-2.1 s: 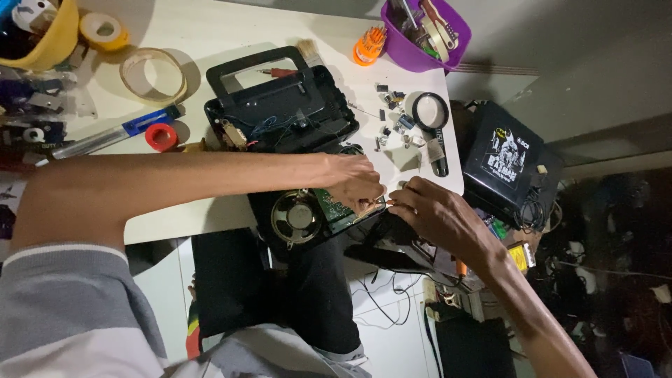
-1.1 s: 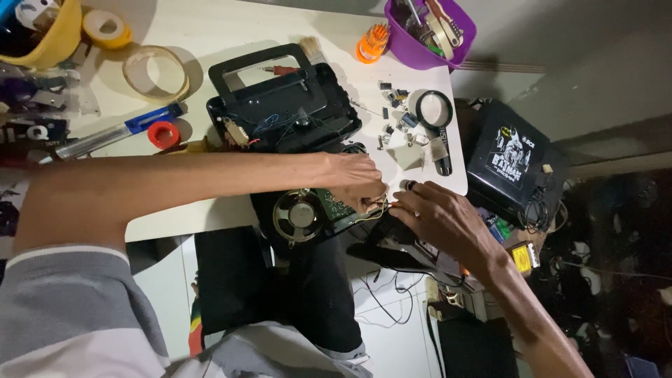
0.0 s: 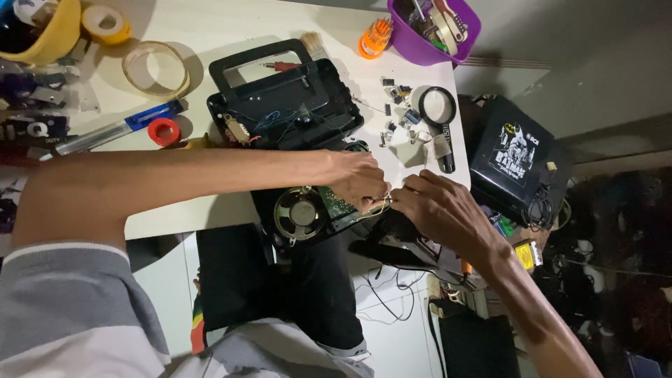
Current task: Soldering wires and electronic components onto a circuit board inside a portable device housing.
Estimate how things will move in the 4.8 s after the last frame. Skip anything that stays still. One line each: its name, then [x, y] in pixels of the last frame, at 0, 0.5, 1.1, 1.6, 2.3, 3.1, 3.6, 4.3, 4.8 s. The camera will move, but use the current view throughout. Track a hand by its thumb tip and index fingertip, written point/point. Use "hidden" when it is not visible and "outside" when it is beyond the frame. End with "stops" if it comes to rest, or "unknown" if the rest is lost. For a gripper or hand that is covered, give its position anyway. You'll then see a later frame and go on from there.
left hand: [366, 200]/[364, 190] [362, 205]/[366, 193] [362, 208]/[365, 196] [360, 206]/[365, 194] [364, 207]/[367, 195] [367, 207]/[373, 194] [368, 203]/[376, 197] [371, 199]/[375, 191] [368, 201]/[372, 190]
right hand: [392, 204]/[402, 203] [397, 200]/[407, 209] [392, 204]/[401, 205] [394, 202]/[403, 202] [394, 206]/[401, 210] [402, 216]/[404, 209] [387, 216]/[393, 213] stops

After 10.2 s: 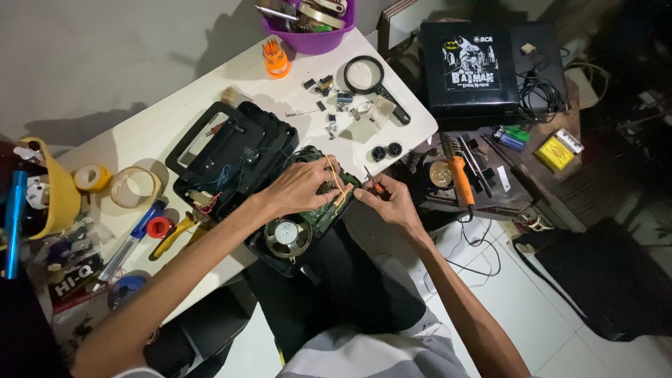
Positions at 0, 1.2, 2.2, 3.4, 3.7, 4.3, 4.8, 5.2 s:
small orange-handled screwdriver: [376, 187] [377, 186] [374, 185] [370, 182] [369, 182] [372, 176] [372, 192] [379, 214]
tiny metal component: hidden hidden hidden hidden [358, 182] [363, 174] [368, 190] [375, 208]
left hand: [336, 191]/[336, 190] [338, 190]/[337, 185] [333, 192]/[333, 188] [333, 189]/[334, 177] [332, 190]/[343, 172] [332, 184]/[332, 177] [308, 212]/[303, 208] [308, 245]/[308, 243]
right hand: [358, 193]/[366, 193] [357, 191]/[367, 191] [355, 194]/[367, 190] [355, 194]/[366, 184] [354, 194]/[363, 181] [368, 182]/[368, 173] [378, 195]/[367, 192] [387, 219]/[377, 213]

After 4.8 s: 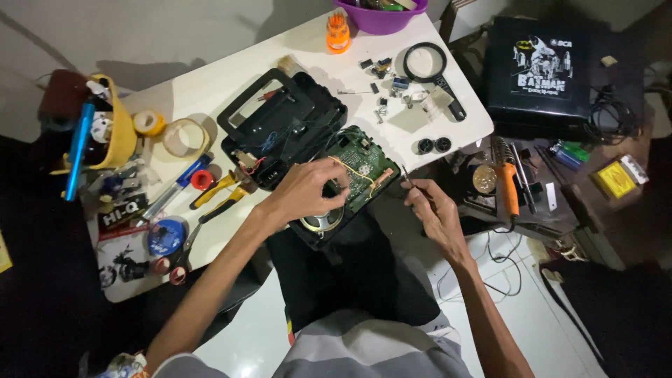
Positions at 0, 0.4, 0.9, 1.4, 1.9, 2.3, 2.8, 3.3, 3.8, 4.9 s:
small orange-handled screwdriver: [411, 186] [414, 209] [381, 241] [383, 240] [387, 239] [395, 246] [406, 254] [414, 249] [454, 220] [473, 220]
tiny metal component: [406, 183] [411, 202] [375, 240] [377, 238] [383, 234] [387, 230] [398, 235] [408, 230] [460, 196] [470, 201]
left hand: [345, 194]/[340, 190] [341, 225]/[341, 223] [372, 245]/[373, 245] [374, 244]/[375, 242] [364, 239]/[367, 237] [380, 239]/[381, 233] [398, 244]/[397, 241] [406, 239]/[406, 233] [459, 205]/[458, 199] [464, 195]/[465, 194]
right hand: [416, 190]/[405, 185] [422, 214]/[412, 207] [389, 249]/[382, 240] [386, 248]/[381, 241] [393, 243]/[381, 234] [404, 244]/[391, 233] [417, 248]/[401, 239] [428, 245]/[411, 234] [460, 220]/[458, 209] [478, 228]/[474, 212]

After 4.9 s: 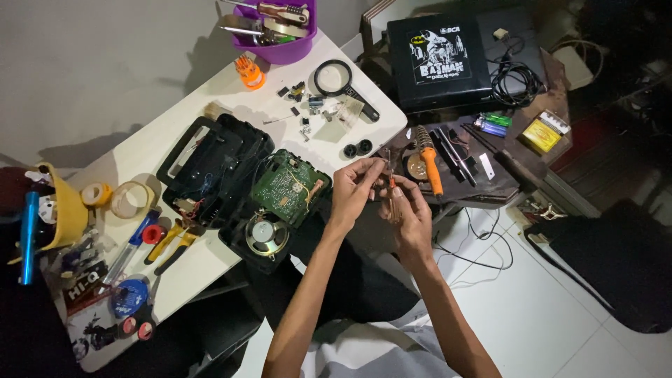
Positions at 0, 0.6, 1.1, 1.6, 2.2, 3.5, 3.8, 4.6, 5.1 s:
small orange-handled screwdriver: [393, 184] [388, 184] [384, 187] [381, 186] [377, 182] [371, 188] [370, 200] [358, 184] [345, 174]
black radio housing with circuit board and speaker: [277, 208] [277, 208] [277, 208] [277, 208] [277, 208] [277, 208] [277, 208] [277, 208] [262, 187]
tiny metal component: [387, 168] [382, 167] [378, 168] [376, 169] [370, 167] [362, 172] [362, 188] hidden hidden
left hand: [381, 165]/[385, 163] [375, 163]/[380, 167] [373, 167]/[376, 168] [372, 175]/[373, 169] [364, 171]/[367, 165] [361, 178]/[357, 169] [357, 194]/[355, 183] [248, 260]/[262, 260] [257, 251]/[260, 246]
right hand: [398, 189]/[393, 177] [397, 187]/[388, 177] [394, 188]/[385, 178] [390, 189]/[382, 178] [385, 188]/[378, 178] [376, 193]/[371, 182] [373, 205]/[370, 196] [340, 183]/[336, 179] [327, 174]/[327, 163]

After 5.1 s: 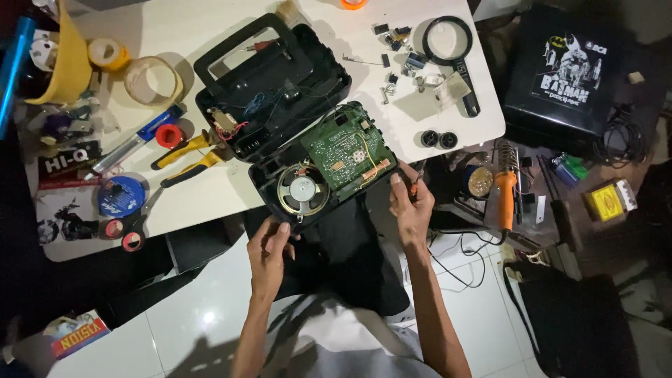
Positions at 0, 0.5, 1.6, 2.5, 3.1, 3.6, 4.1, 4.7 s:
small orange-handled screwdriver: [415, 187] [410, 189] [399, 207] [392, 221] [387, 221] stops
black radio housing with circuit board and speaker: [324, 166] [317, 167] [307, 172] stops
left hand: [285, 227]/[290, 220] [276, 223]/[285, 221] [378, 223]/[379, 216] [383, 217]/[387, 208] [383, 218]/[383, 211] [383, 220]/[381, 210] [382, 222]/[381, 216] [380, 221]/[383, 218]
right hand: [396, 178]/[398, 164] [385, 182]/[393, 167] [402, 212]/[388, 196] [396, 222]/[383, 219] [393, 223]/[379, 221] [391, 223]/[377, 221] [388, 228]/[378, 219] [390, 230]/[380, 219]

